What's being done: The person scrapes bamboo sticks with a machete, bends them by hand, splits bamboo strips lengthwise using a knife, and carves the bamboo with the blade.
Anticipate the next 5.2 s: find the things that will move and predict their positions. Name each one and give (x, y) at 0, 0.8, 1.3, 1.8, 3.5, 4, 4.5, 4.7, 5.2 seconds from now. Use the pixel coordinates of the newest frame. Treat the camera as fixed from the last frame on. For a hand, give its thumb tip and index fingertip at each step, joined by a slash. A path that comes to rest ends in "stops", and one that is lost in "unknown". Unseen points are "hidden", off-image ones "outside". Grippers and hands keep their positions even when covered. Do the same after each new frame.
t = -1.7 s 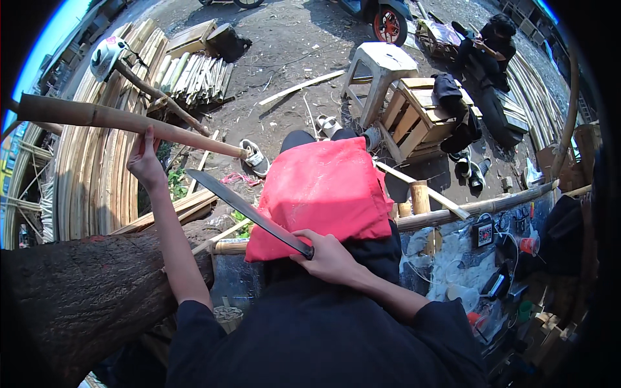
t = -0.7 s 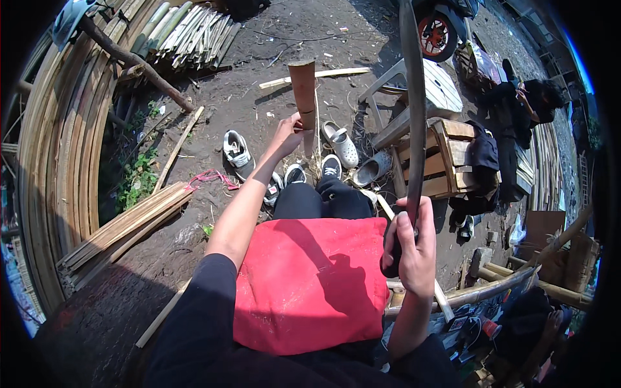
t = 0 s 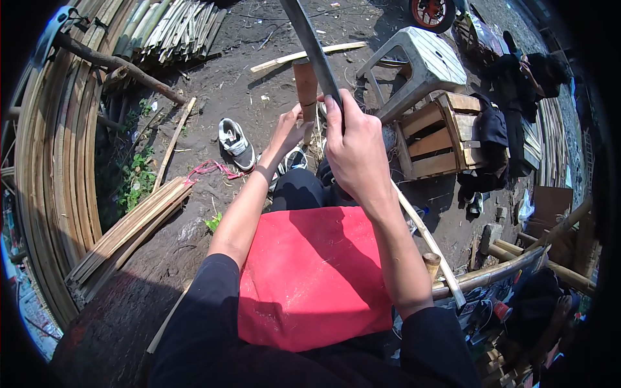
machete: (312, 48) (312, 70) (359, 78) (375, 84) (342, 90) (350, 99) (354, 109) (354, 99) (347, 69)
long bamboo strip: (308, 102) (310, 105) (322, 109) (318, 113) (333, 123) (333, 123) (333, 123) (333, 123) (340, 107)
left hand: (311, 122)/(311, 103) (283, 77)/(285, 72) (305, 72)/(304, 72) (303, 71)/(303, 73) unknown
right hand: (331, 101)/(328, 103) (328, 127)/(331, 123) (350, 116)/(351, 112) (369, 109)/(355, 110) (340, 135)/(350, 144) (352, 134)/(359, 148) (349, 134)/(358, 144) (349, 138)/(357, 144) (375, 102)/(382, 107)

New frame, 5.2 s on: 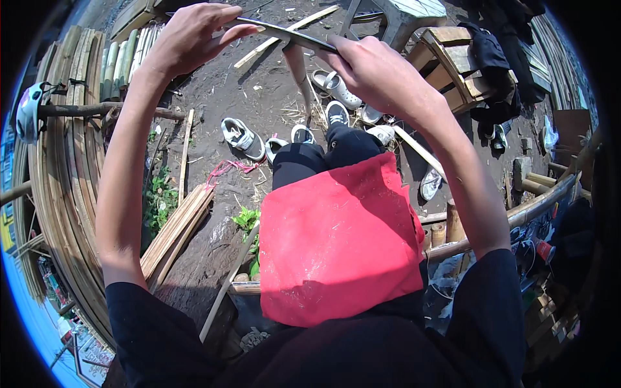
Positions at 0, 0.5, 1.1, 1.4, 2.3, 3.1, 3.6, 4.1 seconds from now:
machete: (291, 36) (258, 28) (226, 23) (225, 19) (222, 11) (223, 41) (224, 44) (213, 54)
long bamboo strip: (299, 73) (264, 43) (247, 64) (239, 47) (250, 52) (244, 58) (242, 68) (230, 67)
left hand: (250, 26)/(236, 19) (163, 1)/(158, 6) (170, 19)/(177, 33) (122, 18)/(117, 19) (176, 11)/(184, 20) (169, 33)/(176, 45) (178, 45)/(188, 52) (161, 66)/(168, 68)
right hand: (329, 56)/(342, 59) (283, 8)/(296, 2) (258, 14)/(276, 12) outside (256, 3)/(272, 1) (250, 22)/(261, 15) (254, 36)/(274, 32) (222, 53)/(232, 48)

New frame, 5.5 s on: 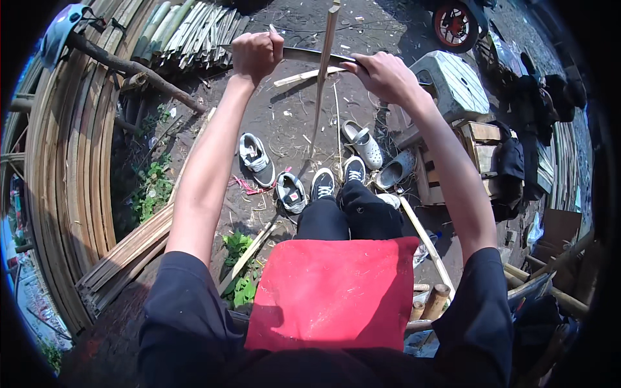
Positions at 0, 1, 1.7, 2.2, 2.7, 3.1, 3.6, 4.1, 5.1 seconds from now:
machete: (310, 56) (300, 107) (307, 112) (314, 108) (321, 106) (317, 104) (320, 112) (317, 113) (310, 108)
long bamboo strip: (322, 78) (310, 108) (289, 110) (300, 95) (331, 99) (328, 107) (334, 113) (335, 104) (320, 87)
left hand: (274, 33)/(267, 49) (268, 91)/(265, 100) (267, 93)/(260, 95) (256, 55)/(271, 51) (312, 65)/(304, 55) (316, 63)/(303, 69) (323, 67)/(319, 62) (315, 57)/(313, 54) (321, 46)/(294, 37)
right hand: (347, 64)/(357, 66) (331, 116)/(342, 113) (318, 119)/(333, 121) (319, 115)/(328, 115) (333, 118)/(340, 118) (328, 119)/(337, 129) (328, 122)/(337, 126) (327, 122)/(336, 129) (321, 121)/(331, 125)

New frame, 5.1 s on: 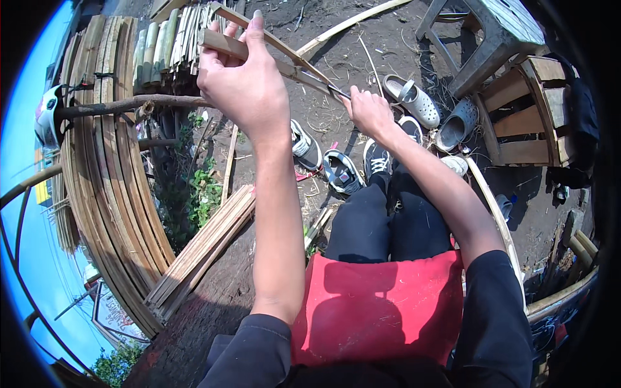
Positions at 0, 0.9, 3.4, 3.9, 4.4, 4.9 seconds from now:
machete: (325, 84) (325, 82) (352, 107) (349, 107) (354, 113) (353, 107)
long bamboo strip: (291, 71) (311, 86) hidden hidden hidden (318, 100)
left hand: (258, 20)/(229, 25) (243, 47)/(239, 39) unknown
right hand: (342, 97)/(357, 98) (349, 100)/(361, 109) (357, 115)/(379, 125) (360, 116)/(368, 121) (357, 119)/(368, 116) (355, 112)/(372, 119)

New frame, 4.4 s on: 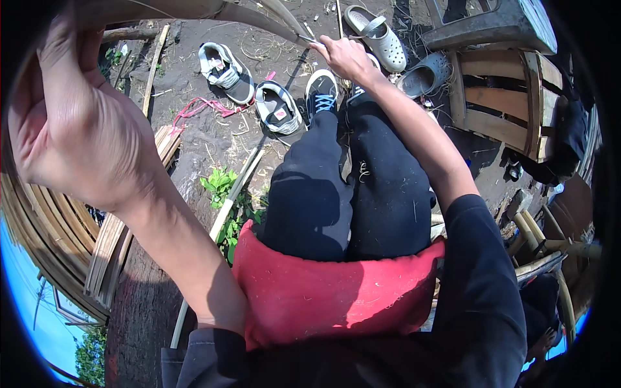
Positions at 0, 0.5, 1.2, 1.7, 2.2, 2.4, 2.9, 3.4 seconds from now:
machete: (307, 39) (306, 31) (308, 34) (304, 38) (375, 30) (428, 4) (473, 370) (468, 296)
long bamboo strip: hidden outside outside (216, 2) hidden hidden outside hidden
right hand: (310, 46)/(324, 45) (308, 38)/(327, 49) (314, 45)/(313, 47) (311, 47)/(321, 49) (357, 59)/(373, 62) (446, 57)/(455, 59) (455, 344)/(482, 316) (455, 309)/(462, 287)

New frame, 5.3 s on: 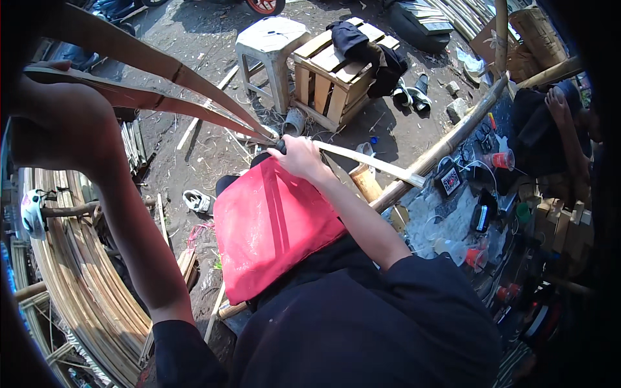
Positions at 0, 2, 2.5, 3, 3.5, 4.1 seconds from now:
machete: (276, 145) (219, 155) (212, 143) (217, 136) (217, 134) (216, 139)
long bamboo strip: (163, 101) hidden (191, 138) (207, 131) (220, 125) (189, 125)
right hand: (276, 150)/(290, 148) (221, 162)/(226, 164) (219, 149)/(227, 145) (224, 144)/(231, 141) (229, 143)/(236, 140) (222, 144)/(228, 141)

